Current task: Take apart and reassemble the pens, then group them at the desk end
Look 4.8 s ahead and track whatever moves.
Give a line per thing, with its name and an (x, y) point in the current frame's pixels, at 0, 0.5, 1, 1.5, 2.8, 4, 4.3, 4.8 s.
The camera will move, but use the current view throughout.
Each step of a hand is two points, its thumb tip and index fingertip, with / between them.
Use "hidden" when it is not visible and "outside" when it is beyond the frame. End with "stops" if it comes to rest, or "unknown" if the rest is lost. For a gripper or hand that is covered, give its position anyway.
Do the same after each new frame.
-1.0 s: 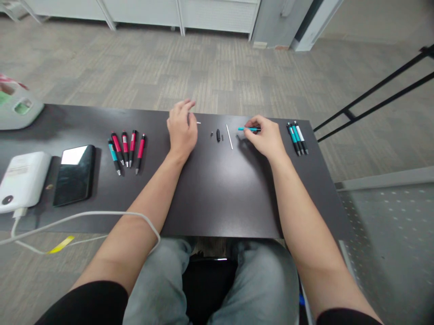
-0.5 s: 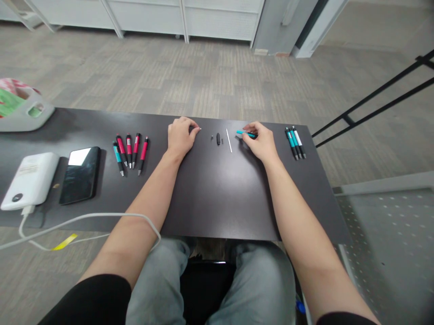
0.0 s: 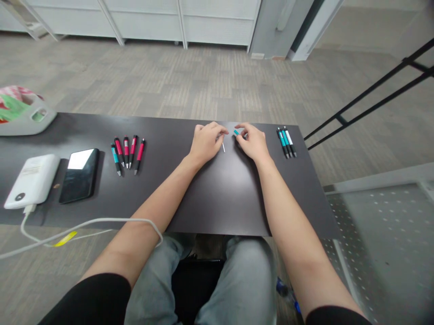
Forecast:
teal pen barrel: (239, 135) (238, 137) (233, 142) (233, 142) (239, 135) (239, 131) (238, 131) (228, 137)
small white pen click piece: (229, 135) (229, 138) (229, 142) (229, 142) (229, 142) hidden hidden (212, 129)
left hand: (221, 135)/(227, 136) (230, 140)/(232, 139) (193, 117)/(190, 125) (200, 128)/(196, 132) (225, 146)/(232, 144) (236, 157)/(241, 157) (230, 148)/(230, 150) (216, 121)/(209, 125)
right hand: (238, 137)/(233, 130) (233, 138)/(231, 134) (236, 132)/(234, 128) (236, 132)/(235, 130) (234, 129)/(240, 133) (229, 122)/(238, 128) (229, 125)/(235, 128) (218, 139)/(221, 136)

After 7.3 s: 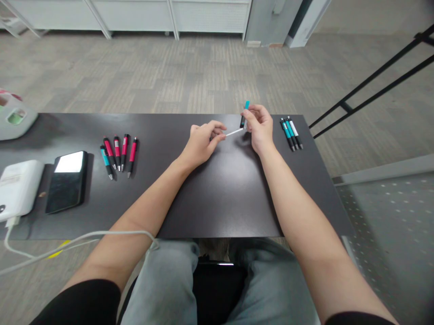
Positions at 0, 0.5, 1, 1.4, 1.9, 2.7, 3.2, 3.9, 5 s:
teal pen barrel: (245, 115) (228, 132) stops
white ink refill: (233, 133) (200, 111) (207, 115) (215, 121) (218, 120) (221, 115) (214, 124) stops
small pen spring: (215, 137) (215, 137) (215, 137) (215, 137) hidden hidden (208, 116) (210, 116) (206, 115)
left hand: (223, 136)/(224, 134) (209, 111)/(203, 112) (219, 119)/(211, 118) (220, 115)/(210, 120) (224, 121)/(216, 121) (219, 138)/(216, 137) (209, 109)/(201, 111) (211, 115)/(203, 113) (205, 109)/(197, 108)
right hand: (240, 107)/(240, 108) (216, 134)/(222, 130) (217, 135)/(220, 130) (215, 135)/(221, 130) (214, 134)/(222, 129) (217, 130)/(225, 126) (216, 136)/(221, 131) stops

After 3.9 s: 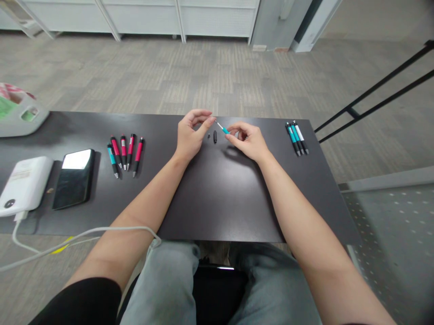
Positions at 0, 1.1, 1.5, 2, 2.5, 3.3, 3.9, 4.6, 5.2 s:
white ink refill: (221, 127) (220, 126) (219, 126) (219, 126) (221, 127) (220, 124) (220, 125) (226, 119) (222, 124)
small pen spring: (216, 118) (211, 117) (211, 117) (213, 119) hidden hidden hidden (224, 114) (220, 121)
black pen grip section: (215, 136) (215, 136) (215, 136) (215, 136) (215, 136) (215, 136) (215, 136) (215, 136) (201, 114)
left hand: (217, 118)/(209, 115) (211, 112)/(203, 110) (212, 110)/(204, 109) (216, 113)/(206, 111) (228, 125)/(217, 123) (228, 124)/(217, 125) (228, 125)/(218, 125) (218, 144)/(216, 131) (206, 106)/(201, 108)

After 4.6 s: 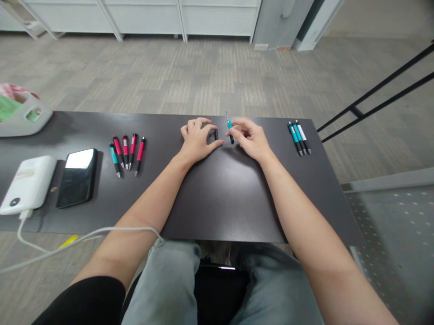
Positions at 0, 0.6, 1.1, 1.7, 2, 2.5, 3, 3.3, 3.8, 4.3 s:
teal pen barrel: (231, 132) (232, 133) (231, 135) (234, 132) (238, 130) (239, 128) (238, 131) stops
white ink refill: (228, 118) (224, 123) (220, 128) hidden hidden hidden hidden hidden hidden hidden
small pen spring: (227, 113) (222, 120) (218, 124) hidden hidden hidden hidden hidden hidden hidden
black pen grip section: (216, 135) (204, 114) (209, 116) (219, 121) (221, 123) stops
left hand: (220, 143)/(218, 131) (208, 105)/(203, 107) (214, 106)/(205, 110) (223, 115)/(211, 116) (224, 117)/(212, 120) (224, 118)/(212, 121) (227, 123)/(215, 123) stops
right hand: (226, 130)/(227, 127) (224, 135)/(226, 131) (222, 139)/(225, 135) (223, 133)/(228, 131) (225, 131)/(230, 129) (227, 127)/(230, 129) (228, 128)/(233, 135) (227, 129)/(232, 133) stops

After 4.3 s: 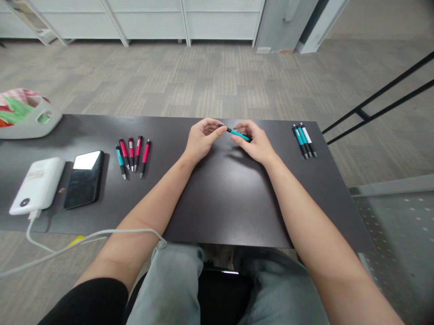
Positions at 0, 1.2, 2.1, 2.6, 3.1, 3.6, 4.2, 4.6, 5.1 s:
left hand: (232, 128)/(220, 128) (235, 126)/(226, 133) (229, 122)/(220, 140) (228, 124)/(221, 129) (224, 119)/(218, 127) (229, 134)/(225, 136) (228, 135)/(226, 138) (230, 136)/(226, 140) (225, 127)/(223, 131)

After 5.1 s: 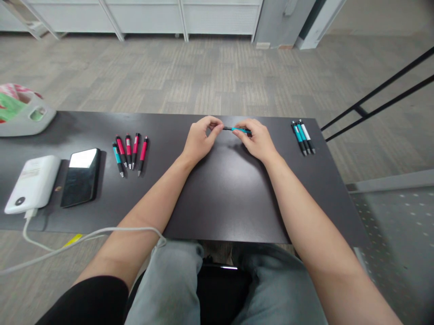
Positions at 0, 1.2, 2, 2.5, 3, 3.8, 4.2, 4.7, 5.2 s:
left hand: (224, 124)/(222, 128) (216, 128)/(213, 129) (225, 124)/(218, 126) (224, 121)/(218, 125) (222, 120)/(218, 128) (225, 123)/(218, 133) stops

